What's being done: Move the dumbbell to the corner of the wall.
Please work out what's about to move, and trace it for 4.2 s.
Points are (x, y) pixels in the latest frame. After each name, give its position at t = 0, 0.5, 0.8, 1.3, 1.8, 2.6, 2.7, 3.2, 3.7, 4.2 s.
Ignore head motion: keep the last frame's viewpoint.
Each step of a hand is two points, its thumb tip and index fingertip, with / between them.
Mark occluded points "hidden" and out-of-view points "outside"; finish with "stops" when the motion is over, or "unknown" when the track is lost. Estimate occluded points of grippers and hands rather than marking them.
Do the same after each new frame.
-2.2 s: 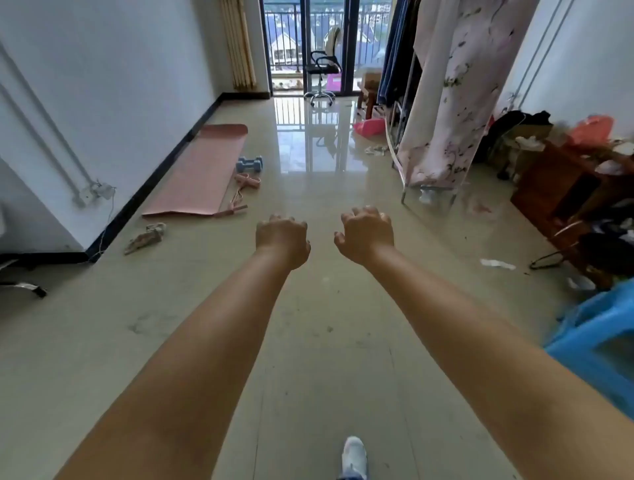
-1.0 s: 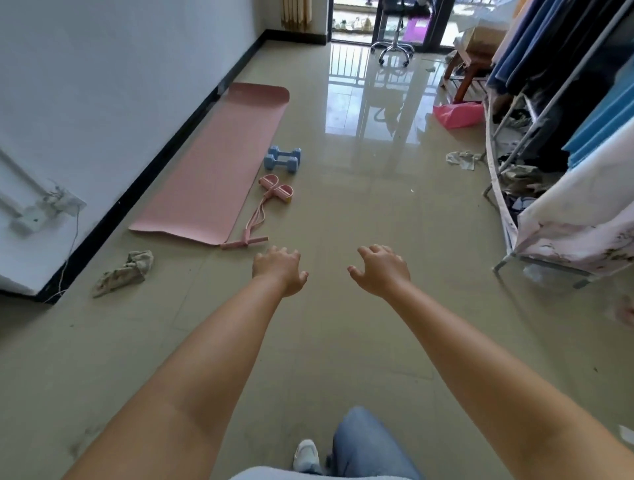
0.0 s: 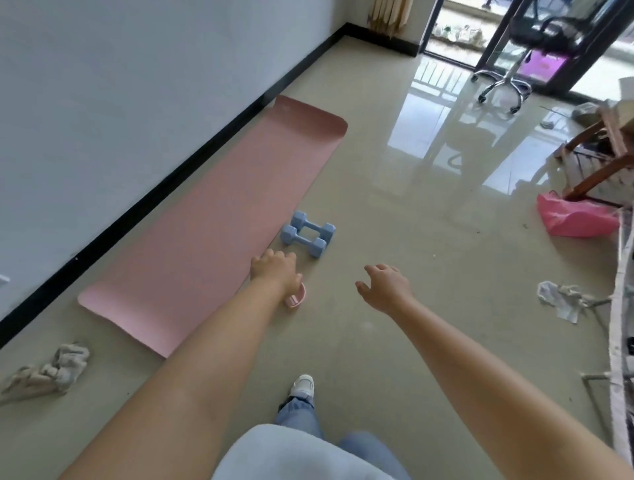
blue dumbbell: (303, 241) (303, 241) (303, 241) (303, 241) (303, 241) (309, 235) (313, 228) (343, 163) (389, 105) (434, 62)
blue dumbbell: (313, 227) (313, 227) (313, 227) (313, 227) (313, 227) (323, 213) (328, 206) (372, 151) (431, 111) (470, 76)
left hand: (299, 271)/(287, 261) (331, 178)/(317, 178) (328, 178)/(318, 183) (308, 186)/(302, 195) (304, 235)/(302, 242) (306, 231)/(302, 238) (311, 225)/(305, 231) (342, 158)/(335, 164) (392, 101)/(386, 104) (434, 64)/(434, 59)
right hand: (358, 279)/(366, 268) (364, 166)/(364, 163) (348, 157)/(346, 157) (325, 170)/(324, 172) (313, 222)/(314, 222) (320, 215)/(322, 211) (325, 208)/(327, 204) (366, 151)/(370, 145) (425, 110)/(430, 102) (466, 75)/(471, 68)

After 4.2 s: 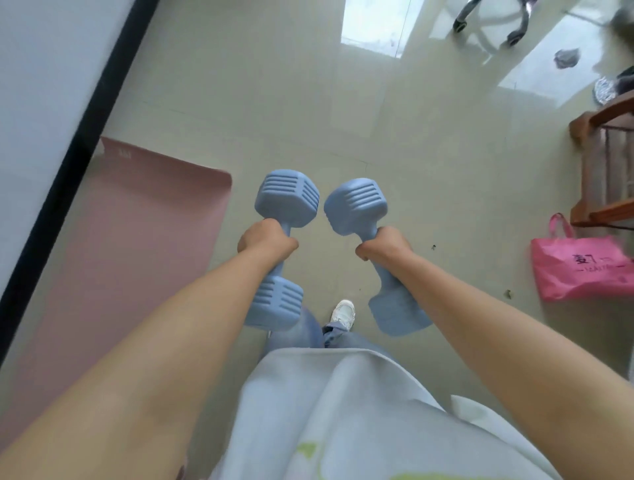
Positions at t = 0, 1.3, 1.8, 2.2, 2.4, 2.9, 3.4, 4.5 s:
blue dumbbell: (279, 248) outside outside outside outside outside outside outside
blue dumbbell: (377, 257) outside outside outside outside outside outside outside
left hand: (285, 242)/(276, 247) outside outside outside outside outside outside outside
right hand: (367, 257)/(375, 252) outside outside outside outside outside outside outside

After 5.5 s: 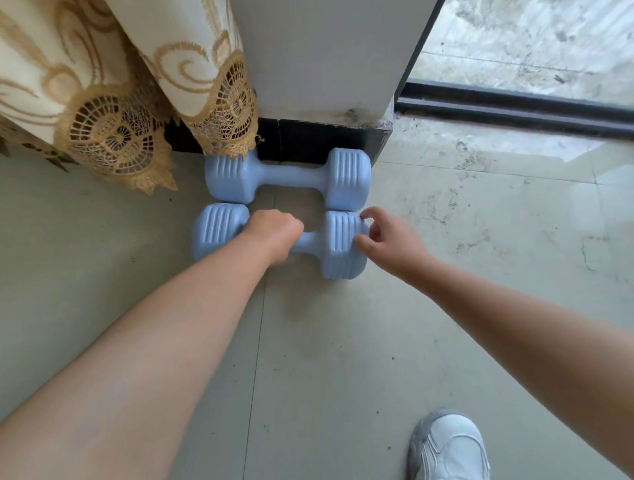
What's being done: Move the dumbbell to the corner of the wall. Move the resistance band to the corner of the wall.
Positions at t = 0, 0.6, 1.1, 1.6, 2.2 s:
blue dumbbell: (280, 240) (283, 241) (219, 203) hidden hidden
left hand: (280, 237)/(285, 230) (284, 246)/(291, 211) (167, 251)/(157, 166) unknown
right hand: (356, 233)/(355, 214) (350, 221)/(353, 201) (294, 246)/(309, 157) unknown

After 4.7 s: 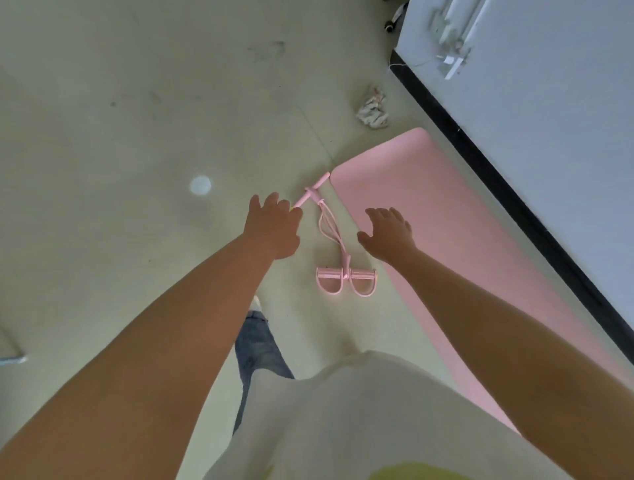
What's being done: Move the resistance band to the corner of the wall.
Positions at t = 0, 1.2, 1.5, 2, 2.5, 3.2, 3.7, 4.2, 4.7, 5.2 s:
pink pedal resistance band: (335, 238) (335, 238) (335, 238) (330, 234) (361, 220) (438, 255) outside outside outside hidden
left hand: (295, 230)/(294, 206) (317, 176)/(319, 175) (312, 197)/(319, 196) (319, 202)/(322, 203) (343, 199)/(348, 202) (429, 206)/(434, 221) (540, 448)/(534, 465) outside unknown
right hand: (360, 233)/(368, 213) (337, 215)/(346, 220) (333, 240)/(339, 245) (344, 259)/(349, 262) (351, 236)/(357, 237) (402, 271)/(419, 272) outside outside unknown

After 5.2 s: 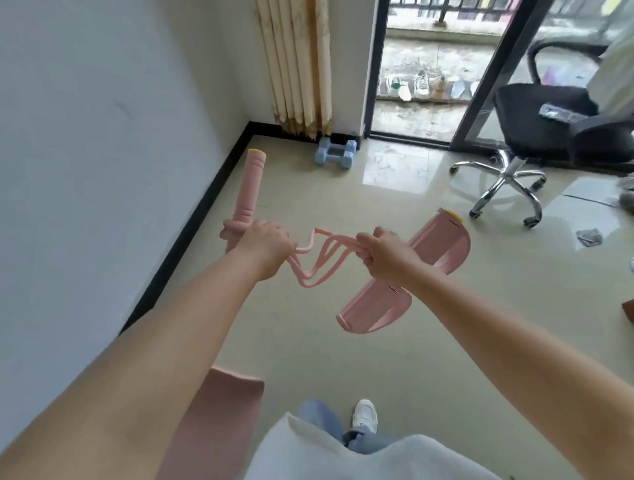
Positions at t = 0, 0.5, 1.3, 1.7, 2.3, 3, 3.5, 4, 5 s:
pink pedal resistance band: (325, 255) (279, 138) (289, 108) (290, 139) (302, 182) (303, 183) (298, 174) (301, 171) (300, 167)
left hand: (275, 243)/(290, 244) (236, 109)/(249, 116) (272, 75)/(276, 83) (276, 112)/(278, 118) (294, 158)/(296, 161) (297, 150)/(298, 153) (299, 150)/(299, 148) (294, 152)/(297, 150) (288, 149)/(291, 148)
right hand: (366, 247)/(361, 244) (309, 120)/(306, 125) (309, 85)/(305, 87) (306, 119)/(307, 121) (315, 169)/(316, 169) (314, 176)/(314, 180) (306, 159)/(309, 161) (308, 154)/(309, 152) (303, 151)/(306, 150)

